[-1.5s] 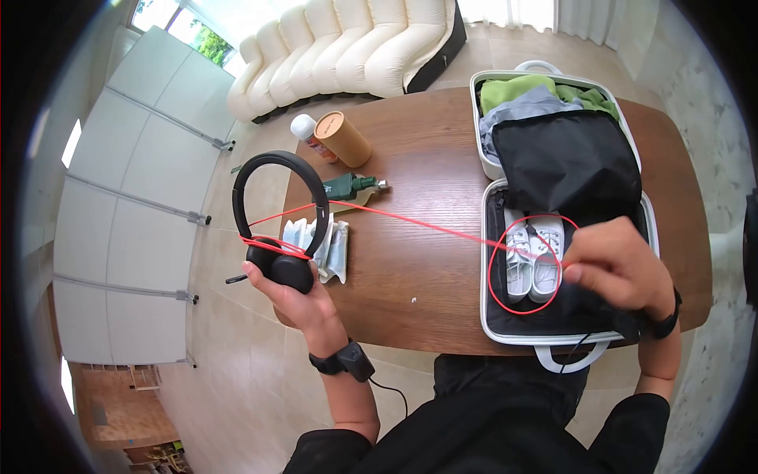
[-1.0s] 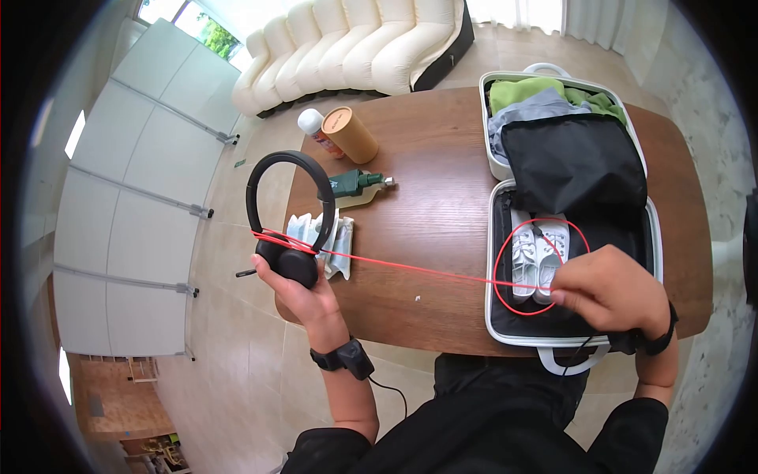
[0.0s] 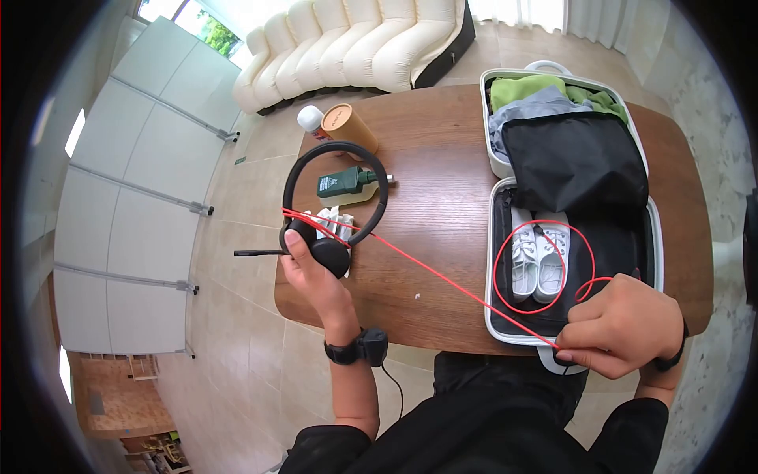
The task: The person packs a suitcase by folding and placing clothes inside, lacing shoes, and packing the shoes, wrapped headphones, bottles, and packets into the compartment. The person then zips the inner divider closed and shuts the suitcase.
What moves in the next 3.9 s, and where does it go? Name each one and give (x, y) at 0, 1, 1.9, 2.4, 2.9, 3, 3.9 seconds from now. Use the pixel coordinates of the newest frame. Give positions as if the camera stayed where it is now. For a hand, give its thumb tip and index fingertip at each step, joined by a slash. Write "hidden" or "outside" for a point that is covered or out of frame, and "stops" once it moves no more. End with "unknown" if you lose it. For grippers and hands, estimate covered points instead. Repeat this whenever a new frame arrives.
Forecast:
black headset with red cable: (329, 219) (422, 283) (438, 317) (353, 233) (343, 226) (356, 227) (453, 296)
left hand: (283, 235)/(306, 219) (408, 297)/(388, 262) (379, 347)/(404, 275) (275, 269)/(321, 227) (284, 250)/(308, 222) (296, 247)/(317, 225) (417, 300)/(414, 267)
right hand: (566, 358)/(575, 350) (522, 163)/(521, 156) (480, 227)/(482, 226) (475, 284)/(485, 273) (485, 318)/(503, 309) (488, 317)/(509, 309) (481, 243)/(485, 229)

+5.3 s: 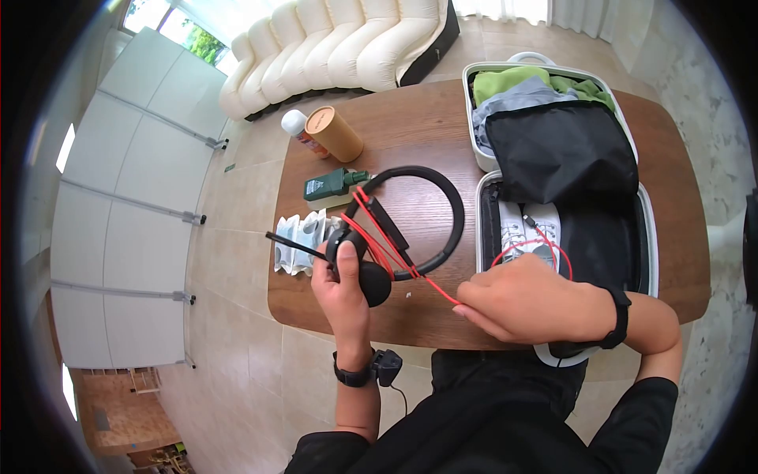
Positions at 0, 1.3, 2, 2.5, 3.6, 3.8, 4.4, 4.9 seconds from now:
black headset with red cable: (388, 237) (445, 292) (442, 303) (446, 313) (398, 255) (375, 235) (392, 244) (436, 307)
left hand: (342, 241)/(347, 230) (409, 288)/(415, 259) (398, 300)/(411, 271) (399, 311)/(416, 277) (316, 266)/(352, 233) (301, 260)/(328, 223) (350, 255)/(347, 235) (401, 315)/(400, 271)
right hand: (463, 311)/(483, 303) (469, 281)/(486, 258) (463, 287)/(482, 261) (465, 270)/(480, 248) (457, 272)/(442, 263) (451, 302)/(437, 286) (461, 315)/(477, 301) (477, 276)/(492, 248)

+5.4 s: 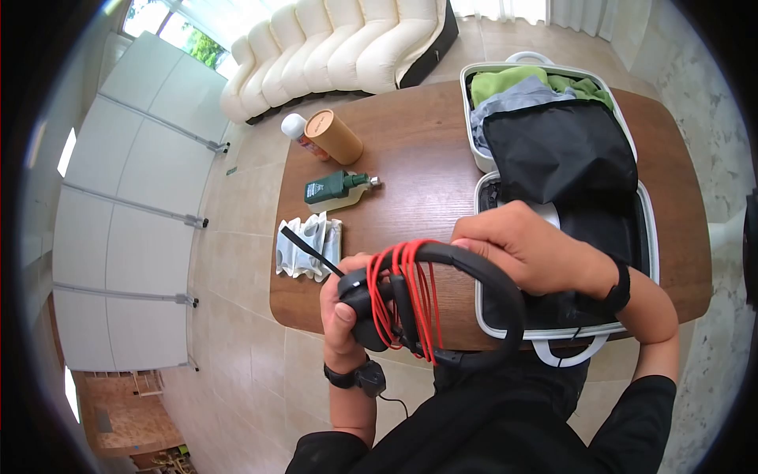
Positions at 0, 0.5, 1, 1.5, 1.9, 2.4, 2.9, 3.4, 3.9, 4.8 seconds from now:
black headset with red cable: (417, 303) (372, 229) (393, 243) (434, 265) (443, 265) stops
left hand: (342, 311)/(374, 259) (297, 252)/(329, 224) (342, 252)/(349, 239) (404, 275)/(389, 250) (426, 287)/(402, 257) (437, 296)/(406, 262) stops
right hand: (459, 251)/(466, 256) (448, 304)/(449, 301) (466, 288)/(481, 285) (476, 237)/(481, 235) (474, 234)/(477, 220) (472, 236)/(479, 221) (469, 239)/(469, 223) (478, 223)/(485, 212) (480, 224)/(480, 208) (491, 235)/(489, 223)

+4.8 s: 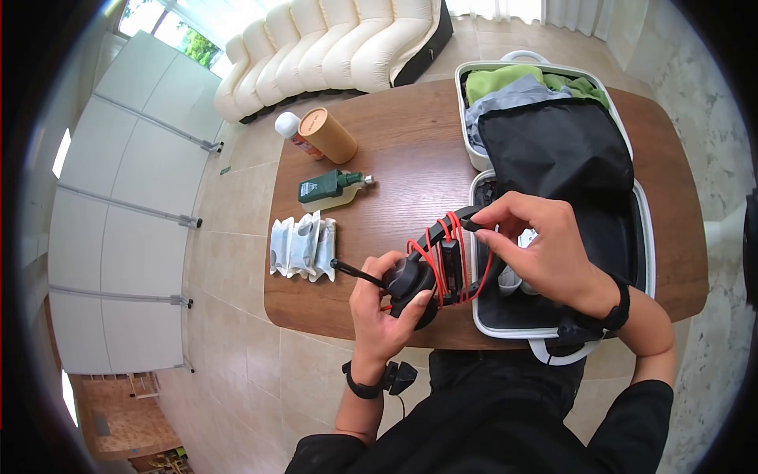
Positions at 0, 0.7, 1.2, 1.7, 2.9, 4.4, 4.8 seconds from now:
left hand: (430, 291)/(403, 257) (428, 290)/(402, 256) (429, 290)/(403, 256) (426, 282)/(402, 252) (429, 275)/(406, 248) (421, 270)/(399, 244) (425, 279)/(399, 248)
right hand: (486, 234)/(484, 222) (468, 242)/(465, 232) (467, 242)/(465, 232) (466, 238)/(463, 228) (462, 236)/(455, 213) (456, 202)/(466, 191) (455, 207)/(463, 191)

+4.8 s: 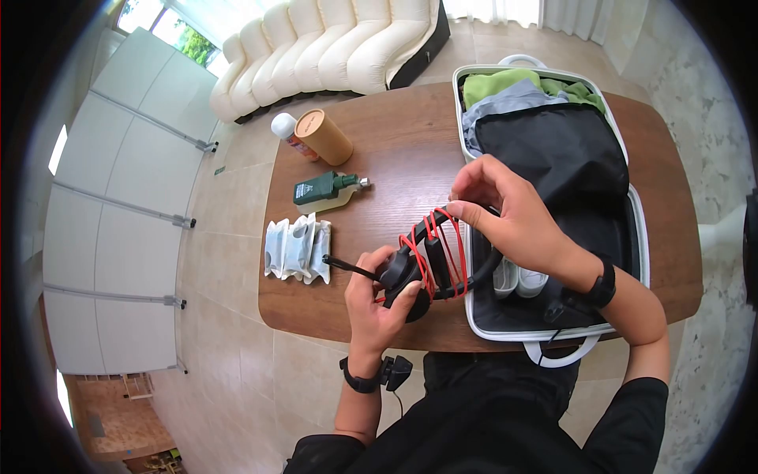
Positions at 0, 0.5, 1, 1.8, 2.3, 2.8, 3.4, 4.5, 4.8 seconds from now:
left hand: (421, 282)/(396, 251) (420, 279)/(395, 251) (420, 276)/(396, 250) (416, 268)/(393, 248) (414, 268)/(393, 247) (411, 266)/(392, 245) (417, 268)/(394, 246) (398, 256)/(399, 246) (379, 253)/(394, 246)
right hand: (452, 211)/(461, 195) (459, 221)/(456, 198) (460, 226)/(452, 196) (448, 224)/(458, 213) (445, 222)/(453, 214) (446, 224)/(441, 216) (446, 226)/(436, 203) (437, 217)/(441, 195) (467, 214)/(472, 198)

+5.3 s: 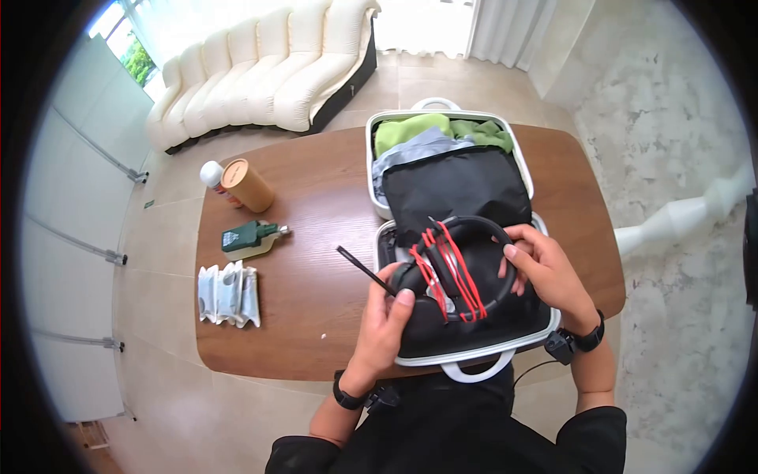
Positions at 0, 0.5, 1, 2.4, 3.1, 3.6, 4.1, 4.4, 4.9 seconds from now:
black headset with red cable: (452, 270) (535, 249) (571, 231) (555, 228) stops
dark green spray bottle: (246, 236) (246, 236) (246, 236) (254, 236) (409, 289) (482, 293) (388, 302) stops
left hand: (407, 292)/(404, 266) (437, 304)/(441, 292) (247, 294)/(223, 281) (241, 253)/(247, 221) (419, 312)/(400, 276) (491, 313)/(469, 287) (407, 311)/(406, 294) (422, 321)/(407, 301) (412, 317)/(401, 298)
right hand: (506, 249)/(496, 241) (574, 242)/(564, 235) (586, 256)/(581, 250) (569, 257)/(571, 276) (573, 258)/(570, 274) (578, 276)/(578, 276) (429, 303)/(442, 298) (431, 300)/(443, 295) (469, 276)/(458, 263)

